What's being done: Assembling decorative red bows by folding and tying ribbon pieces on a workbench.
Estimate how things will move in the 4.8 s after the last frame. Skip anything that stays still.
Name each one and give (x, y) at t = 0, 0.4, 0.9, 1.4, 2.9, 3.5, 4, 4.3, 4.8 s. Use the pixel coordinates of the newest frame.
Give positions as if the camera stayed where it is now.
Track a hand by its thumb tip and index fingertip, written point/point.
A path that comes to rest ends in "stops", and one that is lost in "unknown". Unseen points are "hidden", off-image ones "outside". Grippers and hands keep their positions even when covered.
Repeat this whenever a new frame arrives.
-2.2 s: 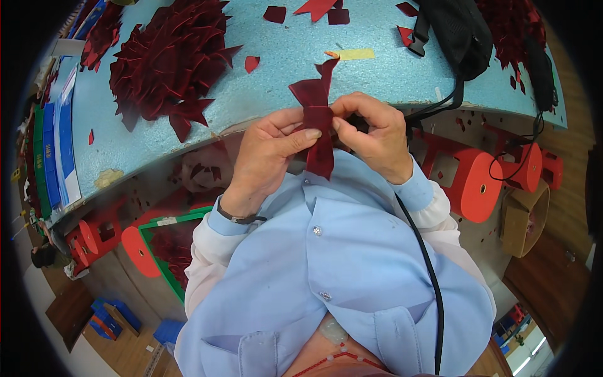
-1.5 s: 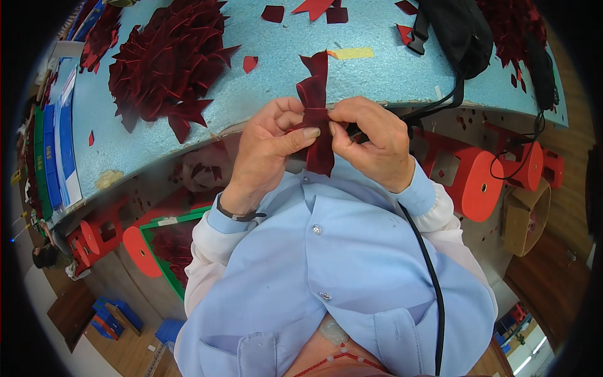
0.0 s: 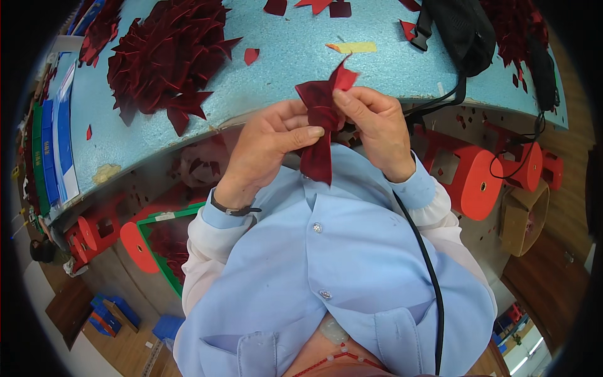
dark red velvet ribbon bow: (321, 117) (320, 114) (335, 120) (335, 123) (331, 122) (335, 111) (334, 112) (313, 111) (324, 110)
left hand: (321, 125)/(326, 112) (317, 127)/(316, 101) (310, 123)/(311, 107) (316, 132)/(314, 112) (322, 138)/(313, 101) (320, 126)/(316, 106) (317, 123)/(320, 98) (301, 111)/(318, 105) (318, 117)/(324, 98)
right hand: (340, 101)/(330, 100) (341, 128)/(335, 106) (337, 130)/(334, 106) (352, 129)/(346, 106) (338, 139)/(333, 112) (342, 129)/(331, 98) (337, 127)/(328, 104) (351, 111)/(337, 103) (344, 126)/(343, 104)

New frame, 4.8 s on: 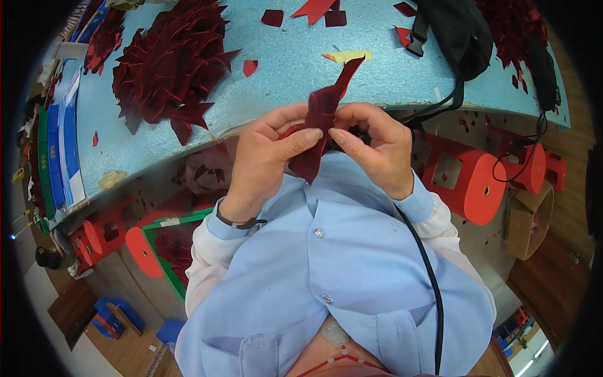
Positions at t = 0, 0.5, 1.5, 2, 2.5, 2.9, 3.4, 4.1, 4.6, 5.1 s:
dark red velvet ribbon bow: (319, 121) (343, 137) (339, 130) (325, 117) (333, 114) (327, 107) (325, 108) (330, 112) (326, 113) (322, 111)
left hand: (314, 127)/(320, 108) (315, 144)/(328, 141) (322, 143)/(322, 129) (321, 129)/(316, 107) (315, 129)/(314, 110) (317, 125)/(322, 127) (313, 116)/(296, 119) (324, 131)/(298, 114) (312, 121)/(304, 98) (325, 116)/(326, 110)
right hand: (340, 135)/(339, 114) (355, 134)/(344, 119) (358, 129)/(347, 117) (347, 129)/(349, 117) (345, 137)/(354, 128) (339, 126)/(342, 117) (339, 124)/(340, 118) (343, 124)/(345, 120) (357, 116)/(356, 100) (335, 127)/(331, 116)

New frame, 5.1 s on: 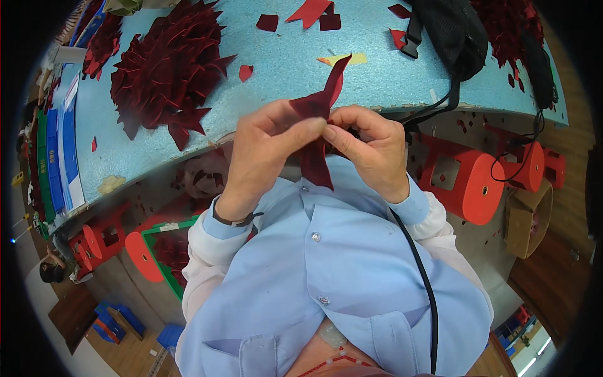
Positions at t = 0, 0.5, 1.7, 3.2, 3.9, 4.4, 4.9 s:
dark red velvet ribbon bow: (316, 115) (314, 126) (326, 122) (319, 125) (328, 128) (331, 134) (326, 132)
left hand: (319, 120)/(320, 114) (304, 109)/(306, 119) (299, 115)/(309, 116) (314, 136)/(317, 117) (320, 140)/(313, 118) (320, 146)/(311, 137) (315, 139)/(312, 118)
right hand: (329, 130)/(325, 120) (335, 138)/(336, 126) (344, 127)/(346, 121) (343, 134)/(346, 120) (339, 125)/(349, 98) (336, 148)/(353, 141) (335, 120)/(335, 116)

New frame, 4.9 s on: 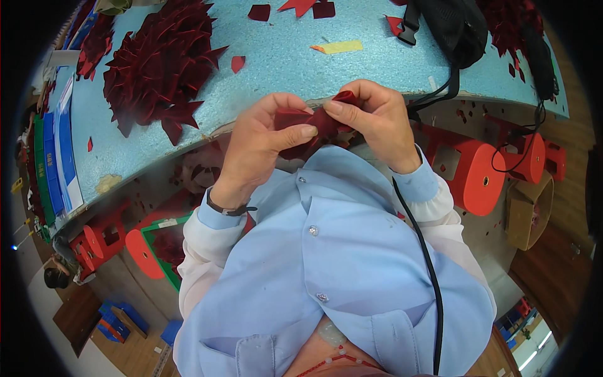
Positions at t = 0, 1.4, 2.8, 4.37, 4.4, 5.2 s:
dark red velvet ribbon bow: (322, 121) (320, 114) (313, 111) (318, 112) stops
left hand: (310, 128)/(307, 106) (308, 117)/(307, 115) (301, 114)/(312, 107) (291, 129)/(296, 103) (291, 130)/(297, 104) (320, 123)/(312, 101)
right hand: (331, 108)/(332, 104) (326, 112)/(328, 100) (356, 99)/(348, 86) (344, 115)/(343, 88) (345, 116)/(344, 88) (331, 119)/(327, 99)

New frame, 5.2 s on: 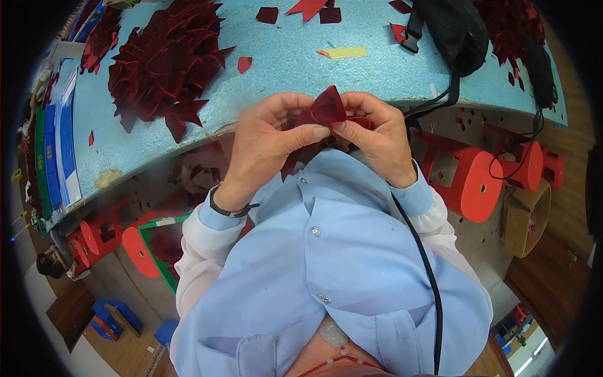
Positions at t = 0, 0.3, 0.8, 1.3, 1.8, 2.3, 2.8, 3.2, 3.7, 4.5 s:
dark red velvet ribbon bow: (321, 118) (323, 118) (327, 132) (330, 133) (329, 134) (334, 125) (341, 123) (338, 123) (341, 126) (338, 133)
left hand: (324, 126)/(317, 104) (325, 136)/(322, 109) (335, 143)/(337, 144) (330, 141)/(335, 130) (330, 149)/(330, 134) (300, 129)/(302, 102) (304, 120)/(300, 87) (304, 121)/(301, 86) (308, 113)/(306, 83) (306, 123)/(310, 87)
right hand: (335, 123)/(331, 103) (339, 120)/(339, 99) (338, 117)/(336, 104) (348, 112)/(343, 100) (334, 123)/(325, 113) (355, 110)/(353, 97) (361, 108)/(358, 93) (355, 113)/(356, 97) (355, 125)/(354, 111) (353, 141)/(352, 123)

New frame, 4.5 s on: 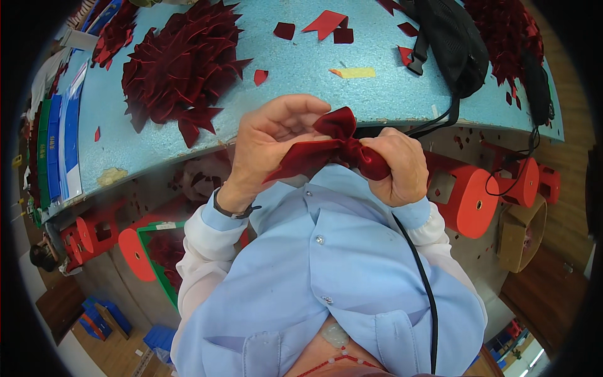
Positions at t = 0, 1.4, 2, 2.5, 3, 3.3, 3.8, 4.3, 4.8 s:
dark red velvet ribbon bow: (349, 149) (336, 152) (333, 161) (340, 150) (354, 123) (348, 118) (329, 110) (323, 109) (320, 110)
left hand: (320, 138)/(325, 105) (324, 148)/(327, 107) (326, 147)/(340, 124) (329, 138)/(340, 142) (335, 101)/(343, 100) (326, 98)/(333, 99) (296, 109)/(307, 105) (298, 96)/(321, 94) (292, 95)/(316, 102)
right hand: (361, 156)/(362, 140) (342, 158)/(348, 138) (336, 167)/(342, 153) (354, 167)/(343, 152) (378, 107)/(376, 96) (371, 104)/(360, 100) (356, 101)/(346, 85) (347, 96)/(333, 79) (346, 100)/(331, 85)

